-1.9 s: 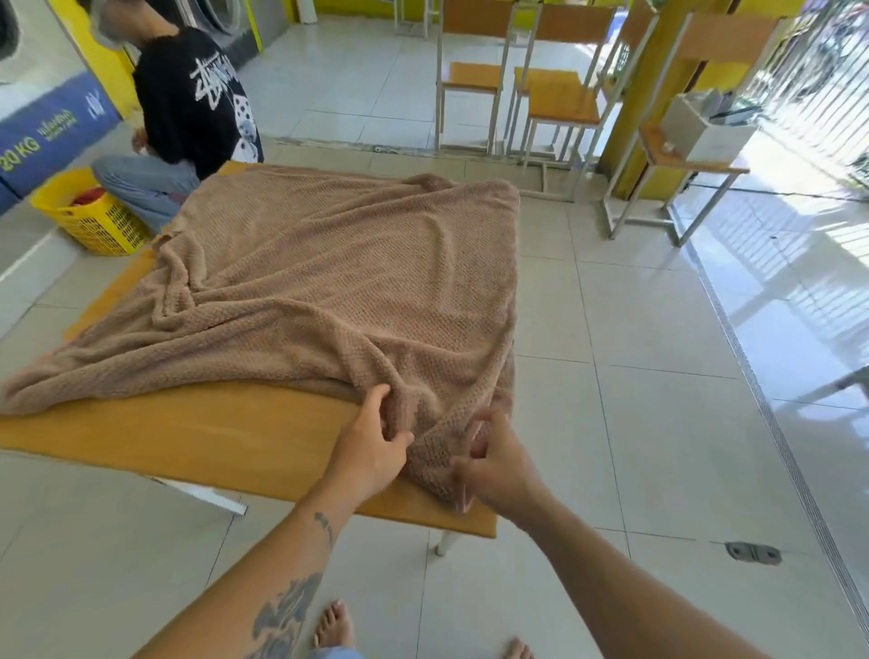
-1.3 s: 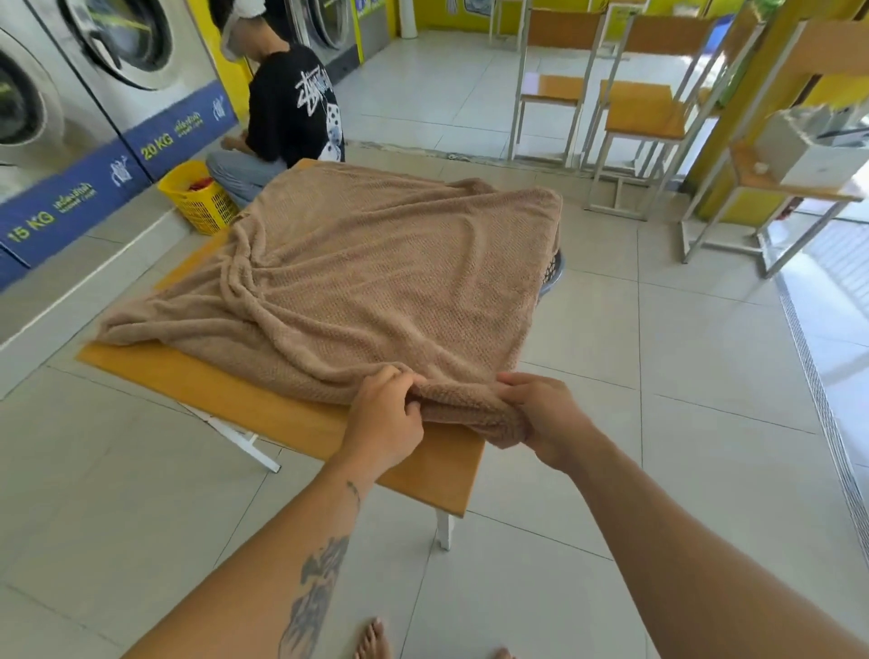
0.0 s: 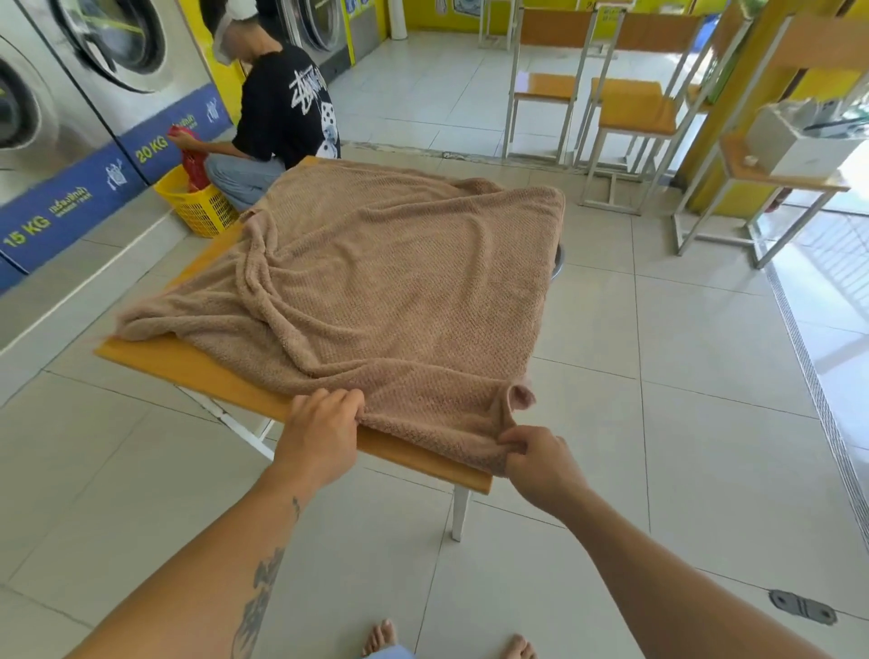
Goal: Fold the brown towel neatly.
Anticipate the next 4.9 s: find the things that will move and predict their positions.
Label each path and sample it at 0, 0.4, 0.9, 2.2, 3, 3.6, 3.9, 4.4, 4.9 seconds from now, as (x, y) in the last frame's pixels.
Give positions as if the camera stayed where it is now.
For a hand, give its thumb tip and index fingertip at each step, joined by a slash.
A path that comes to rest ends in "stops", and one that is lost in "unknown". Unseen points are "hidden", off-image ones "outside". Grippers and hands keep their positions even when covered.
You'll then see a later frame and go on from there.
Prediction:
brown towel: (383, 292) (370, 287) (378, 287) (393, 279) (360, 266) (380, 279) (351, 287) (383, 288) (383, 288)
left hand: (349, 422)/(360, 417) (333, 422)/(343, 396) (267, 396)/(276, 388) (169, 342)/(189, 327) (94, 318)/(100, 318) (90, 322)/(96, 307) (253, 374)/(264, 369) (469, 339)/(485, 339) (529, 254)/(542, 251)
right hand: (517, 466)/(495, 458) (462, 418)/(464, 382) (396, 357)/(403, 347) (304, 319)/(299, 300) (240, 259)/(241, 263) (325, 350)/(320, 340) (408, 450)/(416, 406) (580, 393)/(558, 365) (635, 265)/(603, 246)

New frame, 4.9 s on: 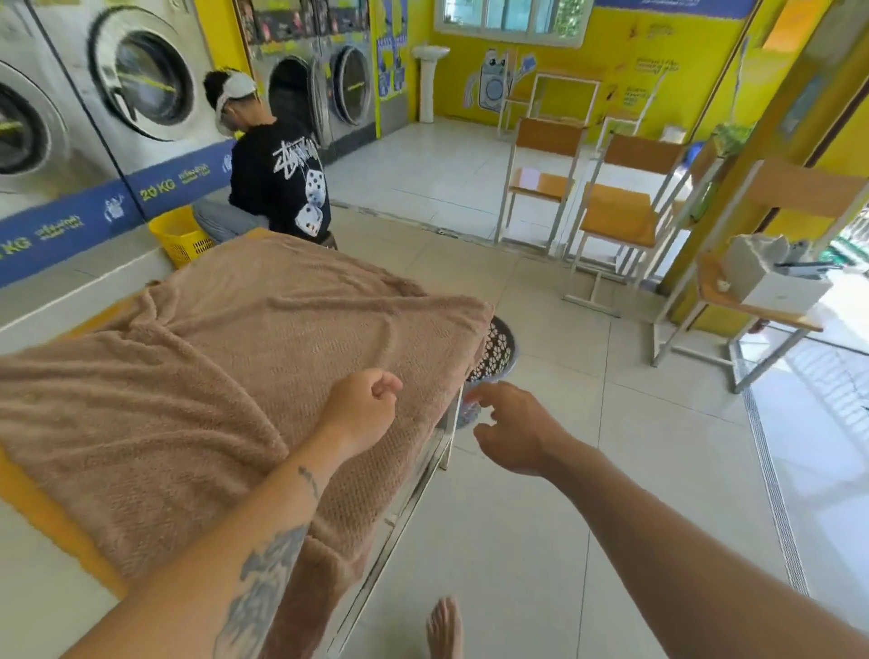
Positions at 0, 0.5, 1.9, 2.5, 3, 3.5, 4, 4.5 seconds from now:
brown towel: (244, 387) (277, 345) (277, 393) (233, 385) (241, 395) (233, 385) (233, 393) (247, 396)
left hand: (384, 391)/(401, 389) (414, 279)/(424, 279) (408, 273)/(412, 271) (295, 248)/(299, 244) (288, 272)/(292, 269) (304, 252)/(311, 251) (303, 250)/(311, 249) (372, 275)/(367, 280)
right hand: (487, 430)/(465, 396) (487, 281)/(471, 275) (450, 269)/(437, 268) (331, 224)/(330, 229) (291, 247)/(294, 249) (315, 229)/(314, 233) (302, 228)/(308, 232) (349, 243)/(340, 233)

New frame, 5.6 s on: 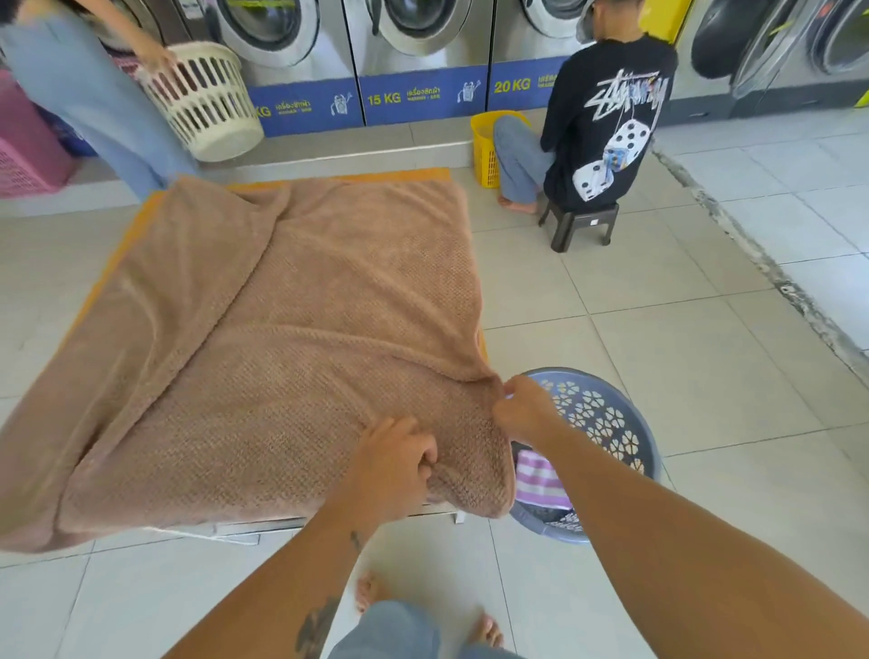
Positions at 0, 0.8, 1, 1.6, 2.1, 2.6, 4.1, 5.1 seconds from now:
brown towel: (292, 333) (280, 332) (280, 332) (280, 332) (297, 318) (251, 316) (210, 259) (173, 239)
left hand: (430, 463)/(436, 456) (282, 404)/(297, 410) (150, 402)/(163, 403) (25, 314)/(43, 312) (97, 310)/(95, 310) (38, 274)/(36, 283) (173, 170)/(181, 173) (126, 211)/(124, 211)
right hand: (500, 405)/(502, 401) (378, 372)/(376, 364) unknown

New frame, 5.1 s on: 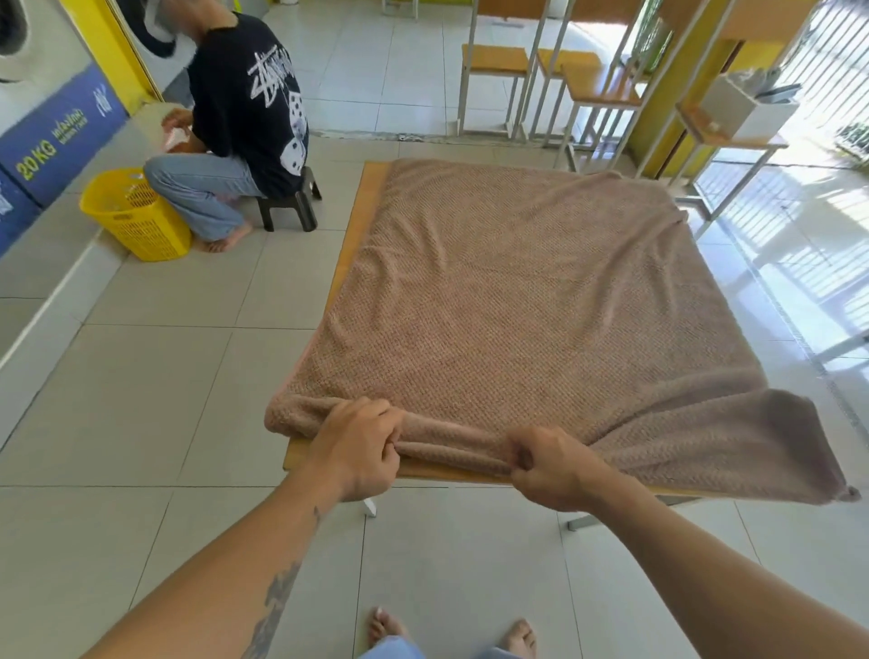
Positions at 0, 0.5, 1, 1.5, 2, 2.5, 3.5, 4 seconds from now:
brown towel: (523, 312) (533, 310) (622, 326) (672, 332) (670, 337) (738, 305) (610, 220) (659, 220)
left hand: (389, 445)/(390, 448) (427, 453)/(432, 450) (659, 472)/(664, 454) (692, 487)/(698, 488) (713, 459)/(709, 476) (813, 295)/(829, 306) (697, 210)/(689, 196) (699, 198)/(697, 202)
right hand: (521, 465)/(518, 459) (603, 486)/(589, 453) (806, 496)/(785, 471) (824, 509)/(817, 472) (849, 482)/(828, 475) outside (752, 179)/(725, 177) (698, 158)/(680, 165)

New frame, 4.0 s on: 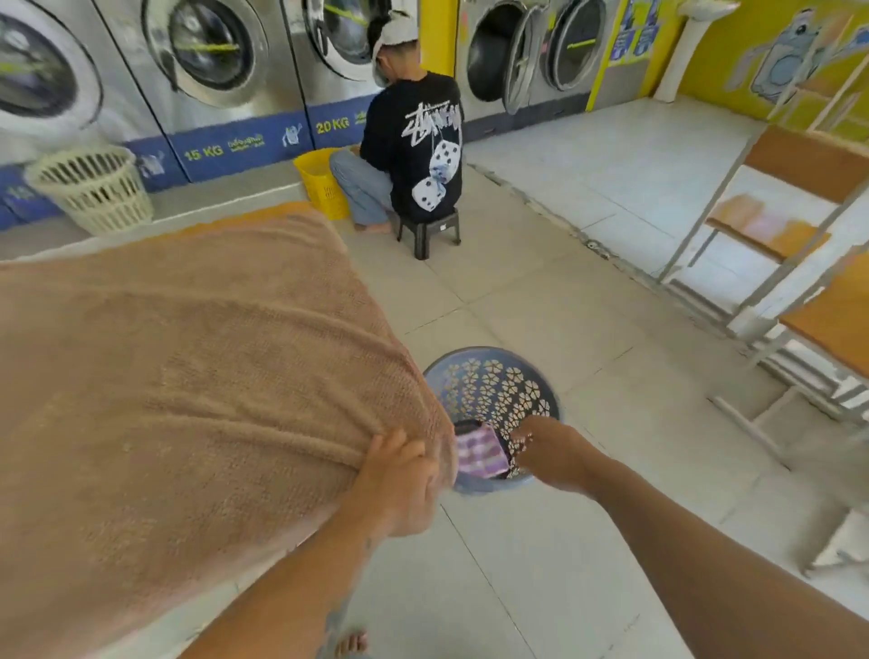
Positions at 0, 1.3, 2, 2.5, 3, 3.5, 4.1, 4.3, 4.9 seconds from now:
brown towel: (176, 394) (218, 352) (230, 352) (228, 332) (237, 316) (188, 340) (102, 408) (74, 421) (56, 458)
left hand: (430, 487)/(427, 490) (387, 340)/(370, 360) (399, 352)/(379, 350) (366, 342)/(363, 338) (354, 378)/(334, 363) (117, 418)/(121, 421) outside outside outside
right hand: (530, 453)/(513, 438) (431, 282)/(387, 274) (374, 285)/(341, 286) (355, 249)/(338, 249) (315, 188)/(309, 185) (232, 192)/(220, 190) (104, 178)/(96, 178) (33, 187)/(14, 185) outside

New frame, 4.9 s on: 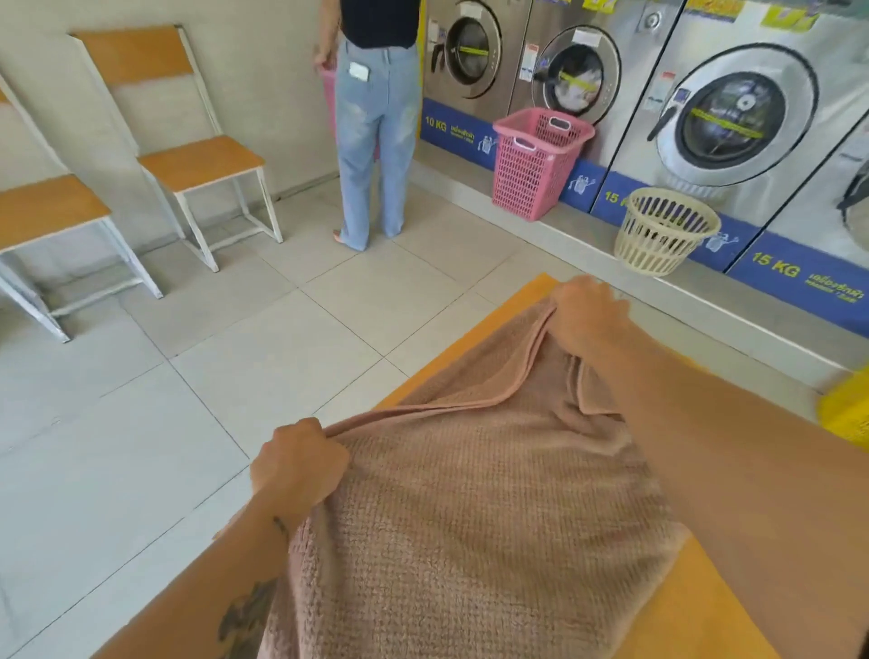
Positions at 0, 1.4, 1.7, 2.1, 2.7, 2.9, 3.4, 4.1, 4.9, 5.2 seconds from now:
brown towel: (475, 496) (558, 426) (558, 410) (566, 401) (484, 463) (482, 512) (568, 579) (549, 603) (540, 615) (551, 606)
left hand: (320, 452)/(329, 447) (542, 335)/(558, 331) (567, 302)/(574, 296) (544, 308)/(561, 301) (432, 509)/(446, 485) (433, 624)/(434, 547) (408, 625)/(411, 558) outside/(398, 634) (310, 648)/(345, 619) outside/(372, 627)
right hand: (568, 310)/(564, 300) (576, 394)/(581, 344) (614, 332)/(613, 318) (615, 332)/(617, 318) (486, 579)/(488, 522) (535, 641)/(529, 565) outside/(617, 628) outside outside outside

